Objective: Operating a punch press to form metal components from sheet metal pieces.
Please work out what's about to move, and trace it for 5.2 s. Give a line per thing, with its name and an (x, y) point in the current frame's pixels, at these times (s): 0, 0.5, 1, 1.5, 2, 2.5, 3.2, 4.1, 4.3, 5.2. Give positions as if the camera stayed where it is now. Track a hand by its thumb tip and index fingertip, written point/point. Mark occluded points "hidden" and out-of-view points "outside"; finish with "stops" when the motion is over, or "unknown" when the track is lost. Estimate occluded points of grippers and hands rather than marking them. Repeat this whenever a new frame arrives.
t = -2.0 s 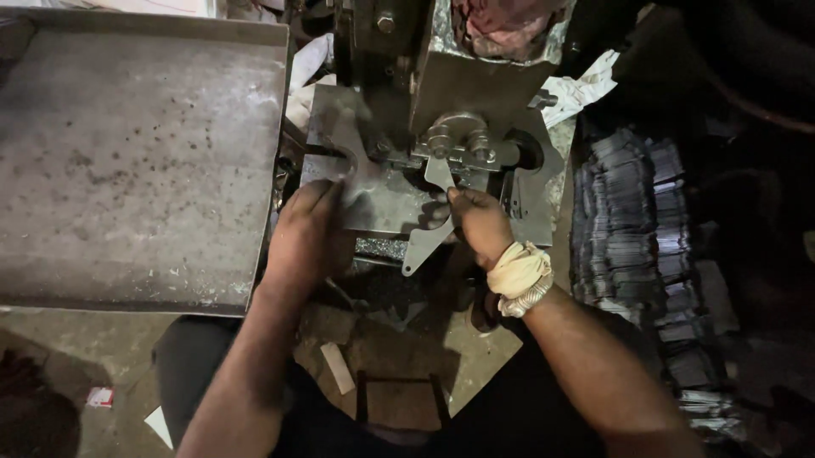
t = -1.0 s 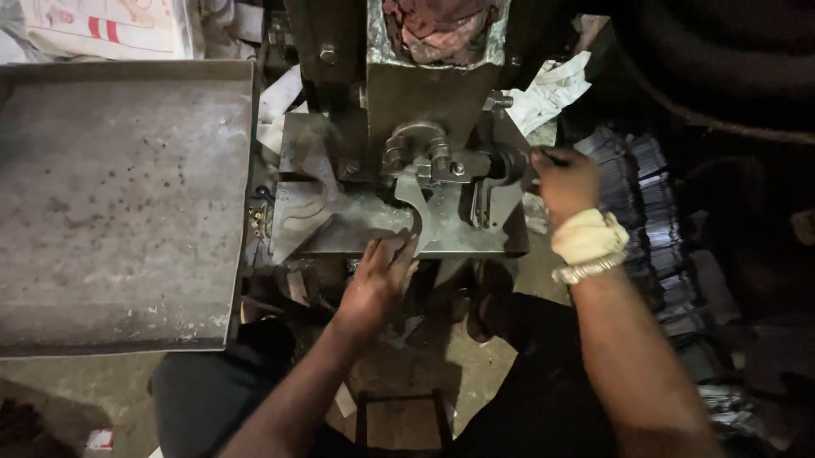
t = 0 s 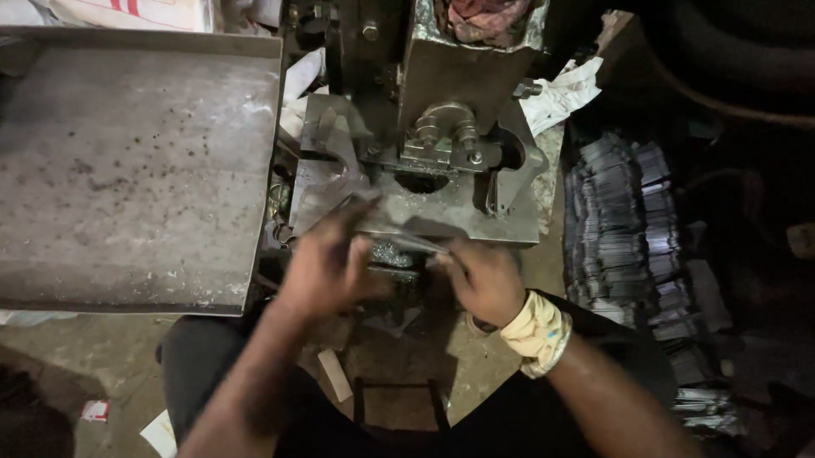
curved flat metal plate: (407, 242) (435, 213) (432, 214) (542, 183) (534, 169) (534, 169) (534, 169) hidden hidden hidden
curved flat metal plate: (350, 176) (350, 176) (413, 212) (444, 206) (451, 208) (436, 223) (435, 223) (551, 206) (557, 174) (530, 162)
curved flat metal plate: hidden hidden (351, 179) (351, 179) (351, 179) (351, 179) (351, 179) (454, 211) (449, 204) (431, 263)
left hand: (380, 252)/(382, 220) (322, 220)/(331, 187) (384, 251)/(397, 227) (431, 246)/(434, 217) (429, 259)/(435, 234) (418, 271)/(423, 243) (324, 219)/(333, 190) (441, 263)/(446, 234) (424, 262)/(440, 229) (415, 282)/(417, 241)
right hand: (446, 256)/(441, 249) (443, 191)/(428, 202) (445, 197)/(439, 205) (555, 170)/(553, 171) (545, 156)/(555, 148) (447, 257)/(435, 229) (443, 197)/(433, 210) (571, 195)/(567, 199) (573, 166)/(571, 165) (447, 265)/(434, 239)

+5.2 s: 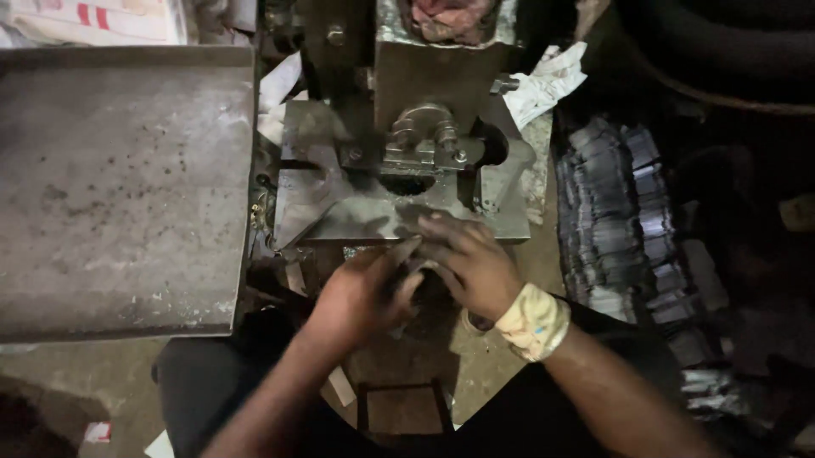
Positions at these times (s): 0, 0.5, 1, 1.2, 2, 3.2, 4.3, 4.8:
curved flat metal plate: (423, 261) (426, 215) (430, 211) (436, 225) (525, 159) (527, 148) hidden hidden
curved flat metal plate: (334, 182) (334, 182) (347, 174) (414, 209) (436, 201) (424, 211) (528, 174) (522, 150)
curved flat metal plate: hidden hidden hidden (342, 169) (342, 169) (342, 169) (430, 204) (432, 200)
left hand: (406, 282)/(407, 240) (306, 227)/(316, 189) (332, 227)/(340, 191) (378, 256)/(390, 230) (411, 253)/(424, 217) (315, 214)/(319, 186) (400, 257)/(416, 229) (412, 256)/(418, 221)
right hand: (440, 263)/(425, 237) (434, 194)/(423, 204) (438, 192)/(429, 202) (452, 211)/(449, 214) (530, 134)/(541, 124) (433, 186)/(425, 196) (547, 164)/(546, 160) (534, 154)/(541, 146)

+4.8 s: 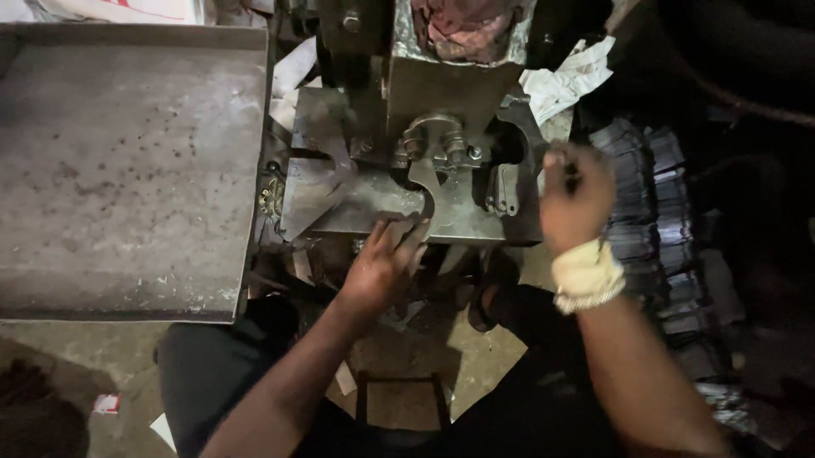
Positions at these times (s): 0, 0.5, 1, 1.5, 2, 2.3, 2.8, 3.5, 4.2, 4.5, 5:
curved flat metal plate: (438, 204) (412, 268) (430, 213) (434, 213) (546, 204) (530, 158) (539, 160) (539, 160) (539, 160) (539, 160) hidden
curved flat metal plate: (341, 172) (341, 172) (341, 172) (390, 211) (440, 205) (439, 203) (445, 210) (436, 224) (435, 222) (511, 233) (568, 173)
curved flat metal plate: hidden hidden hidden hidden (346, 171) (346, 171) (346, 171) (346, 171) (354, 178) (446, 217) (448, 208)
left hand: (416, 261)/(424, 225) (388, 271)/(389, 229) (313, 219)/(317, 187) (361, 252)/(371, 228) (416, 260)/(421, 232) (414, 259)/(421, 223) (421, 264)/(429, 230) (321, 216)/(324, 186) (333, 226)/(343, 202) (408, 261)/(412, 241) (415, 261)/(422, 237)
right hand: (546, 160)/(553, 152) (441, 271)/(426, 249) (441, 189)/(432, 196) (448, 198)/(438, 202) (564, 193)/(561, 195) (538, 142)/(541, 136) (470, 237)/(467, 218) (443, 205)/(429, 215) (451, 205)/(442, 211) (524, 225)/(518, 225) (584, 168)/(580, 170)

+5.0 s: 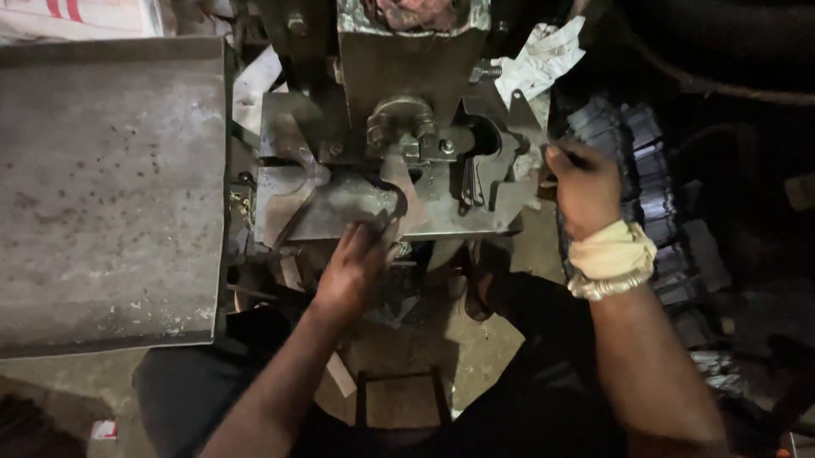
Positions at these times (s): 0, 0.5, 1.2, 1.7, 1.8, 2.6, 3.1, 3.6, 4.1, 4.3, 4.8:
curved flat metal plate: (534, 159) (501, 146) (501, 146) (501, 146) (501, 146) hidden hidden hidden hidden hidden hidden
curved flat metal plate: (413, 206) (411, 208) (374, 254) (404, 214) (402, 213) (518, 205) (504, 142) stops
curved flat metal plate: (312, 176) (312, 176) (312, 176) (312, 176) (312, 176) (417, 207) (413, 205) (402, 202) (414, 214) (409, 207) (405, 209)
left hand: (385, 263)/(390, 238) (384, 263)/(394, 230) (325, 265)/(315, 217) (283, 217)/(279, 192) (281, 215)/(277, 191) (395, 258)/(398, 227) (390, 262)/(399, 226) (387, 268)/(390, 237) (288, 208)/(277, 188) (293, 209)/(287, 189) (297, 213)/(280, 186)
right hand: (549, 153)/(546, 155) (510, 133)/(520, 122) (400, 263)/(391, 254) (405, 189)/(397, 201) (405, 190)/(398, 204) (534, 189)/(531, 186) (506, 132)/(512, 123) (404, 253)/(391, 219) (415, 198)/(409, 212) (407, 184)/(402, 197) (403, 188)/(392, 201)

